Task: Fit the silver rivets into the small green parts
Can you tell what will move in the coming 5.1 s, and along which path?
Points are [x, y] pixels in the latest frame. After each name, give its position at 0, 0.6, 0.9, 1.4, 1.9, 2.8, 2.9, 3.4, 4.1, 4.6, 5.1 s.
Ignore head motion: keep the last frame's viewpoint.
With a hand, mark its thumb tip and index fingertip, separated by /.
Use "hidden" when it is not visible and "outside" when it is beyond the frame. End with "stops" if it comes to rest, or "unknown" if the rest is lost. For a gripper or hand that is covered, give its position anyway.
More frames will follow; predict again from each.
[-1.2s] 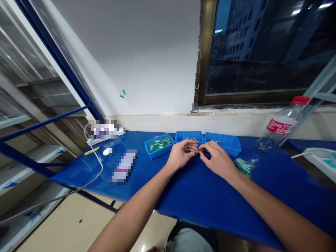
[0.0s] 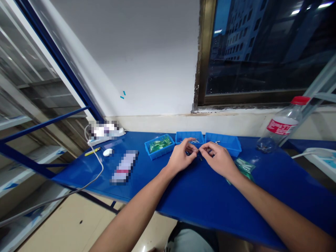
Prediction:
silver rivet: [199, 149] [203, 144] [198, 139] [198, 148] [199, 149] [199, 153] [198, 153] [201, 149] [199, 147] [198, 146] [202, 145]
left hand: [197, 153]/[197, 140] [199, 159]/[201, 156] [193, 157]/[199, 157] [193, 153]/[198, 149] [198, 150]/[197, 144] [196, 156]/[199, 148] [196, 155]/[199, 148] [199, 151]/[199, 145] [197, 157]/[198, 141] [195, 148]/[196, 145] [200, 161]/[205, 162]
right hand: [202, 149]/[200, 151] [205, 143]/[203, 146] [200, 142]/[200, 148] [201, 150]/[199, 149] [199, 152]/[200, 150] [200, 155]/[200, 153] [201, 154]/[199, 152] [204, 151]/[200, 148] [199, 152]/[197, 152] [200, 145]/[199, 149] [203, 144]/[204, 153]

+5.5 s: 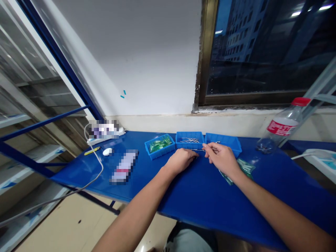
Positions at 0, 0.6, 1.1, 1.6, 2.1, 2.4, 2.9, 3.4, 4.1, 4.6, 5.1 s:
silver rivet: [203, 146] [200, 146] [201, 149] [201, 152] [200, 148] [198, 151] [199, 151] hidden hidden hidden hidden
left hand: [192, 158]/[200, 158] [196, 151]/[201, 145] [200, 154]/[206, 147] [202, 155]/[200, 143] [200, 148]/[199, 147] [199, 154]/[200, 153] [196, 154]/[199, 149] [191, 150]/[194, 149] [190, 153]/[192, 152] [192, 150]/[196, 146] [194, 154]/[196, 149]
right hand: [204, 145]/[205, 153] [201, 148]/[201, 147] [201, 151]/[200, 149] [203, 153]/[203, 151] [201, 151]/[201, 148] [200, 154]/[198, 153] [200, 154]/[199, 151] [205, 150]/[200, 147] [200, 160]/[194, 163] [198, 153]/[195, 153] [198, 152]/[196, 150]

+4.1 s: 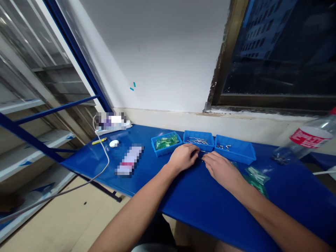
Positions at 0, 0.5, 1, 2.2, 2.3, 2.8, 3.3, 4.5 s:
left hand: [197, 154]/[200, 153] [200, 152]/[204, 147] [203, 155]/[204, 150] [201, 147]/[202, 141] [200, 146]/[201, 141] [198, 144]/[199, 141] [199, 147]/[201, 146] [207, 155]/[206, 149]
right hand: [207, 163]/[200, 164] [207, 155]/[203, 155] [207, 155]/[204, 152] [207, 149]/[206, 152] [208, 147]/[206, 152] [201, 161]/[194, 159] [202, 159]/[198, 162] [207, 156]/[204, 153]

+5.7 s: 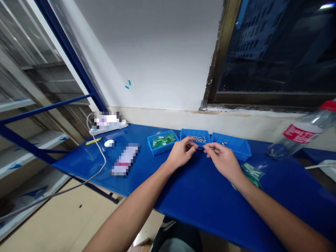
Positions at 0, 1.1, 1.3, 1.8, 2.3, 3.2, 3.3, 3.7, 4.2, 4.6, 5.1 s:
left hand: [199, 147]/[199, 141] [194, 140]/[194, 135] [195, 140]/[195, 136] [197, 143]/[197, 140] [196, 144]/[198, 141] [202, 150]/[203, 153] [201, 151]/[202, 152] [203, 153]/[202, 151] [198, 155]/[201, 149] [198, 153]/[201, 147] [197, 150]/[200, 143]
right hand: [205, 147]/[203, 147] [199, 161]/[189, 160] [200, 159]/[192, 161] [199, 157]/[195, 161] [201, 151]/[197, 152] [203, 152]/[201, 151] [203, 152]/[200, 150] [203, 152]/[202, 150] [201, 151]/[202, 149] [201, 151]/[202, 150] [202, 151]/[204, 147]

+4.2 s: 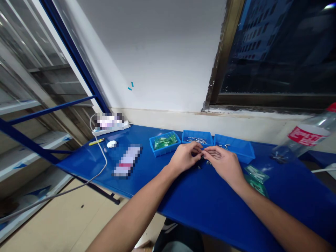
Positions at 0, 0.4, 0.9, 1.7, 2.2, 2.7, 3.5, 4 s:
left hand: [201, 156]/[203, 150] [200, 154]/[204, 149] [199, 151]/[203, 145] [198, 159]/[204, 158] [196, 158]/[201, 156] [196, 156]/[200, 152] [202, 158]/[204, 151] [209, 154]/[207, 156]
right hand: [203, 152]/[204, 151] [204, 152]/[204, 151] [205, 152]/[207, 148] [208, 150]/[207, 148] [217, 145]/[216, 141] [209, 155]/[205, 153] stops

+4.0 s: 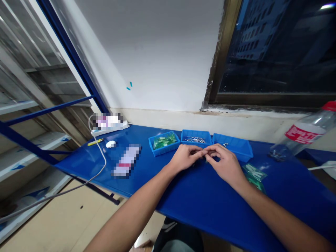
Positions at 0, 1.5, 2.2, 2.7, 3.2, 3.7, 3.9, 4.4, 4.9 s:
silver rivet: [204, 152] [203, 152] [221, 142] hidden hidden hidden hidden hidden hidden
left hand: [207, 153]/[206, 156] [200, 155]/[203, 147] [212, 170]/[215, 159] [206, 161]/[210, 161] [208, 153]/[206, 145] [209, 153]/[209, 158] [204, 154]/[206, 153] [204, 157]/[205, 145] [205, 154]/[206, 153]
right hand: [207, 154]/[205, 151] [205, 154]/[206, 152] [222, 144]/[218, 139] [218, 146]/[216, 142] [210, 154]/[205, 151] stops

